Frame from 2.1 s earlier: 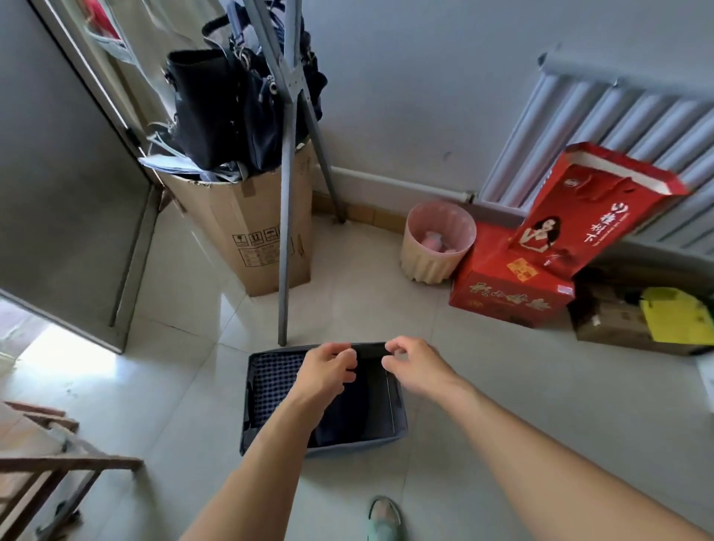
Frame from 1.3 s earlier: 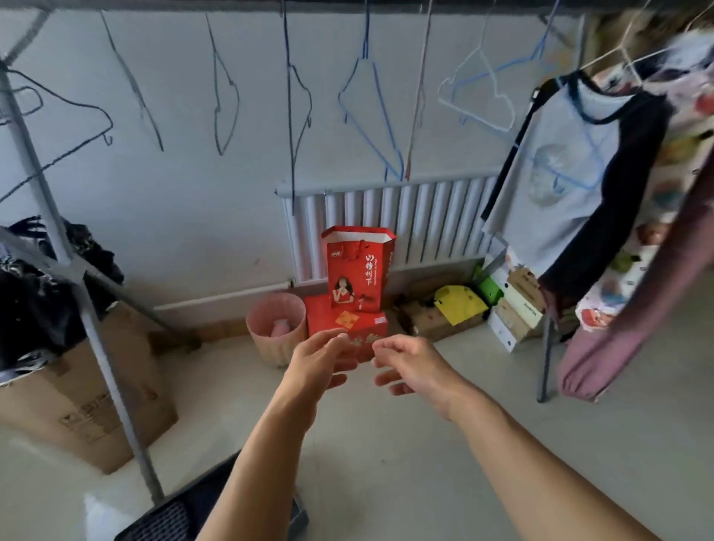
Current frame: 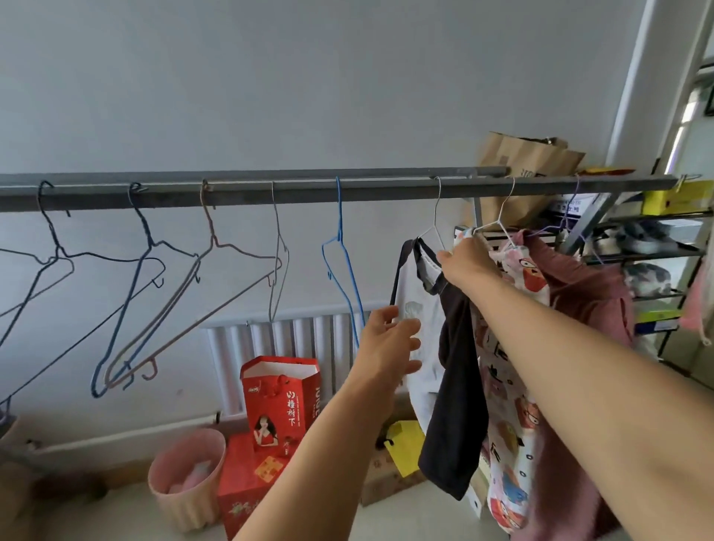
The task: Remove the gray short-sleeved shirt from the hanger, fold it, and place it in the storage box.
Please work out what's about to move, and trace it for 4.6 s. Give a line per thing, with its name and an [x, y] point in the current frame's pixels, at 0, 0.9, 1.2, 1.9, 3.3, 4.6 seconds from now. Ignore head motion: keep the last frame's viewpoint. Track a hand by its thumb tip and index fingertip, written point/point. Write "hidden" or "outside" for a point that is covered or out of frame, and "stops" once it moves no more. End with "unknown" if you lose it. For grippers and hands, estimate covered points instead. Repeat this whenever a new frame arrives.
gray shirt with black sleeves: [440, 357] [430, 437] [452, 495] [405, 448] outside outside
white wire hanger: [436, 236] [431, 269] [452, 282] [409, 227] [279, 295] [279, 295]
left hand: [414, 319]/[403, 304] [458, 333]/[439, 339] [490, 376]/[459, 383] [412, 337]/[418, 355] [215, 477]/[238, 472] [52, 358]/[29, 382]
right hand: [449, 254]/[458, 254] [422, 302]/[429, 299] [443, 290]/[452, 294] [420, 223]/[418, 223] [249, 317]/[221, 326] [298, 361]/[279, 375]

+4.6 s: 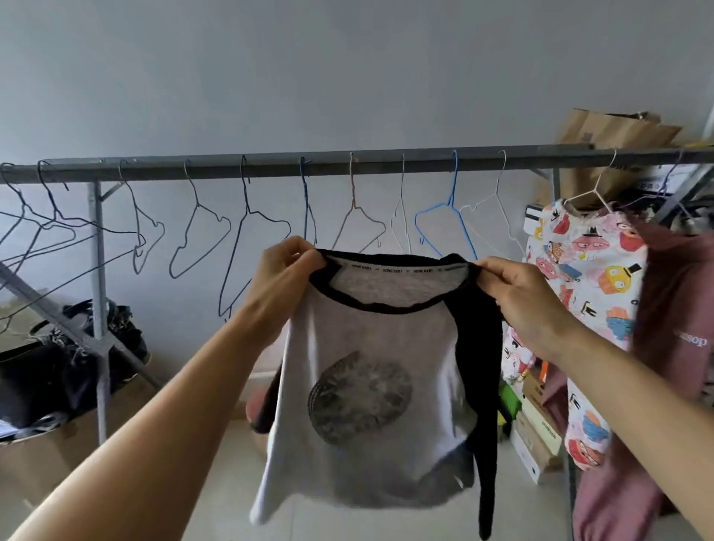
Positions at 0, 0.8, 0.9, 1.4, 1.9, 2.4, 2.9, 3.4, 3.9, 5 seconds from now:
gray shirt with black sleeves: [379, 385] [342, 404] [356, 403] [374, 396] [360, 388] [343, 396] [365, 398] [362, 425] [336, 415] [316, 354]
left hand: [319, 260]/[322, 268] [298, 275]/[287, 284] [299, 279]/[287, 290] [284, 284]/[309, 310] [277, 265]/[280, 276] [272, 257]/[274, 259] [293, 285]/[284, 309] [331, 297]/[336, 312] [328, 277]/[318, 271] [328, 224]/[298, 230]
right hand: [470, 272]/[455, 282] [419, 315]/[441, 321] [423, 306]/[447, 311] [443, 247]/[457, 260] [441, 250]/[452, 263] [426, 283]/[411, 277] [385, 277]/[401, 290] [341, 285]/[349, 300] [331, 298]/[321, 304] [357, 330]/[354, 327]

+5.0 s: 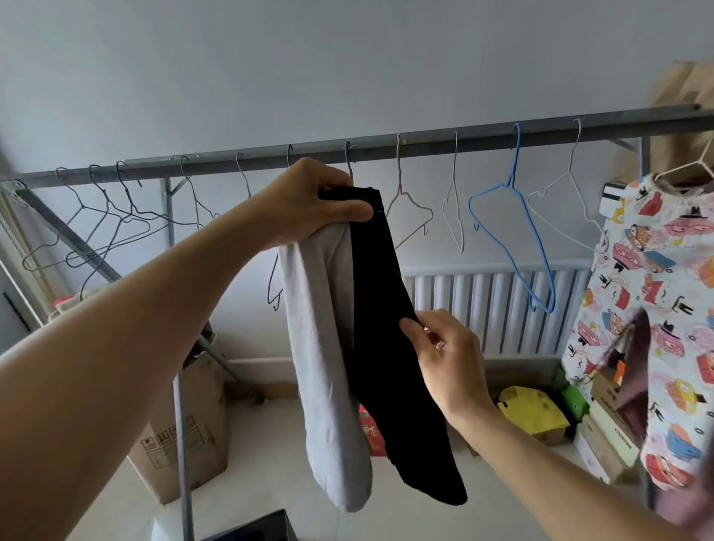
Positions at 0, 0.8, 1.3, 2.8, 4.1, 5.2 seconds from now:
gray shirt with black sleeves: [359, 346] [334, 349] [335, 350] [315, 407] [281, 413] [249, 393]
left hand: [372, 211]/[341, 218] [352, 206]/[335, 209] [309, 238]/[293, 240] [284, 307]/[299, 324] [233, 324]/[249, 350] [207, 272]/[238, 299]
right hand: [402, 323]/[399, 319] [366, 332]/[366, 329] [416, 270]/[409, 277] [321, 313]/[342, 294] [308, 279]/[296, 301] [294, 325]/[292, 326]

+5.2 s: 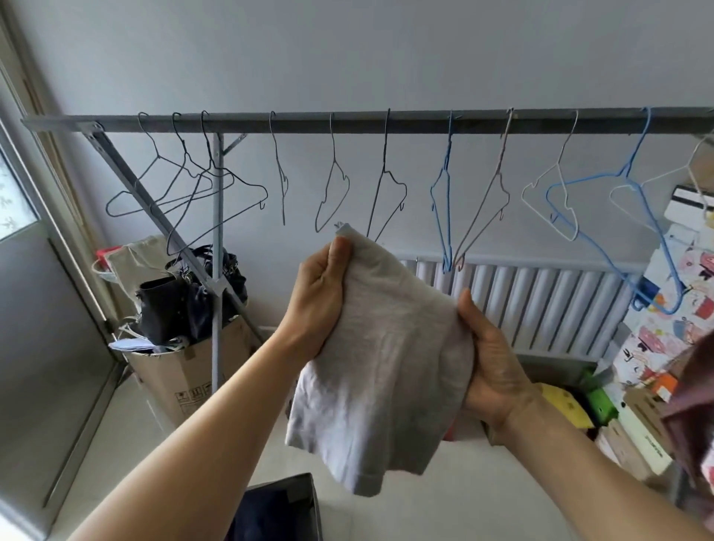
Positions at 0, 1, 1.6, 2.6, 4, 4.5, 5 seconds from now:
gray shirt with black sleeves: [382, 363] [428, 309] [408, 339] [233, 352] [178, 455] [192, 519] [195, 525]
left hand: [342, 234]/[367, 266] [407, 310]/[411, 315] [388, 326]/[398, 301] [238, 376]/[243, 360] [175, 481]/[177, 460] outside/[185, 525] outside/[187, 536]
right hand: [457, 298]/[410, 299] [449, 314]/[410, 317] [385, 272]/[422, 301] [263, 299]/[263, 333] [206, 458]/[199, 456] [213, 524]/[210, 515] [221, 525]/[218, 508]

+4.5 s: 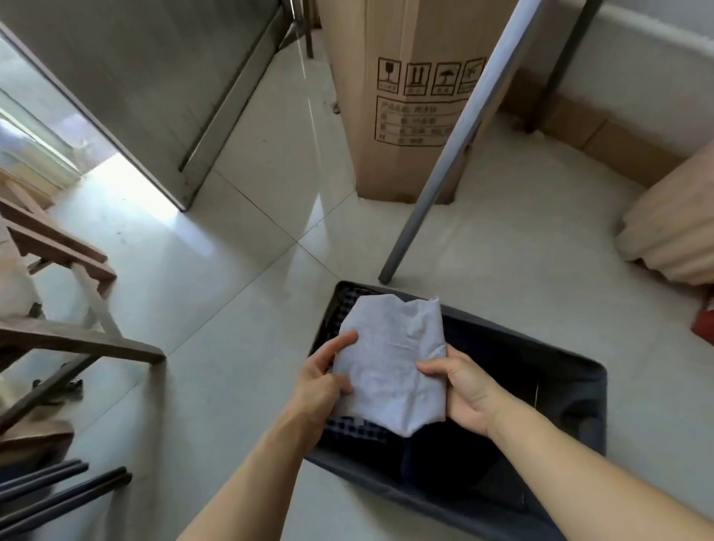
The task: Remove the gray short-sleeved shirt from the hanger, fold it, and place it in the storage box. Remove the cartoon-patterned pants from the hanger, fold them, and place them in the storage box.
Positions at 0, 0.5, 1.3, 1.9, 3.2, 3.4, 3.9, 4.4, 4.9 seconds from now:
gray shirt with black sleeves: [390, 363] [376, 345] [406, 385] [406, 385] hidden hidden hidden hidden hidden
left hand: [345, 392]/[362, 340] [345, 362]/[348, 327] [425, 349]/[426, 329] unknown
right hand: [412, 369]/[405, 342] [411, 355]/[410, 324] [467, 364]/[442, 342] unknown

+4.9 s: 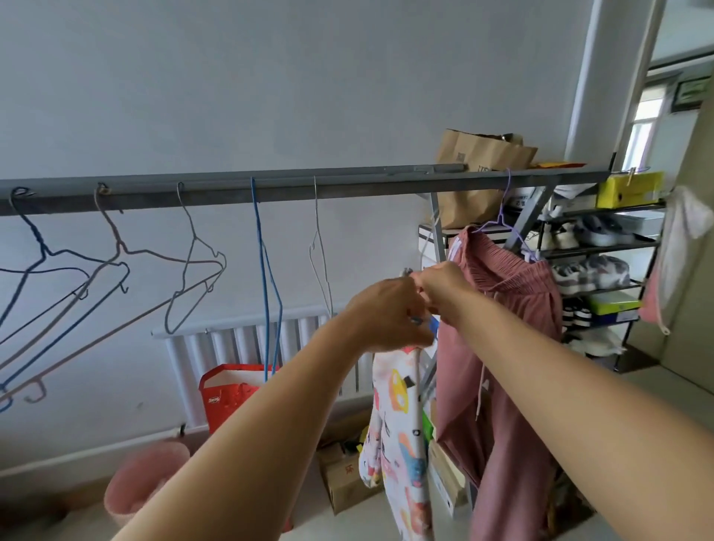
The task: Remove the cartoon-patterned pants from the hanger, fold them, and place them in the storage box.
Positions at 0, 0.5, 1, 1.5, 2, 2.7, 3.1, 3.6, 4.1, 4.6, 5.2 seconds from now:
cartoon-patterned pants: [399, 424] [401, 434] [332, 396] [310, 423] [262, 472] outside outside outside outside outside outside
white wire hanger: [408, 277] [430, 279] [407, 242] [386, 235] [366, 242] [366, 242] [366, 242] [366, 242] hidden hidden hidden
left hand: [433, 331]/[420, 329] [421, 345]/[387, 363] [351, 309]/[349, 308] [323, 334]/[324, 333] [247, 360]/[249, 360] outside outside outside outside outside outside
right hand: [415, 282]/[417, 282] [429, 260]/[417, 257] [404, 215]/[394, 219] [393, 213]/[383, 216] [335, 254]/[324, 257] [54, 382]/[72, 367] outside outside outside outside outside

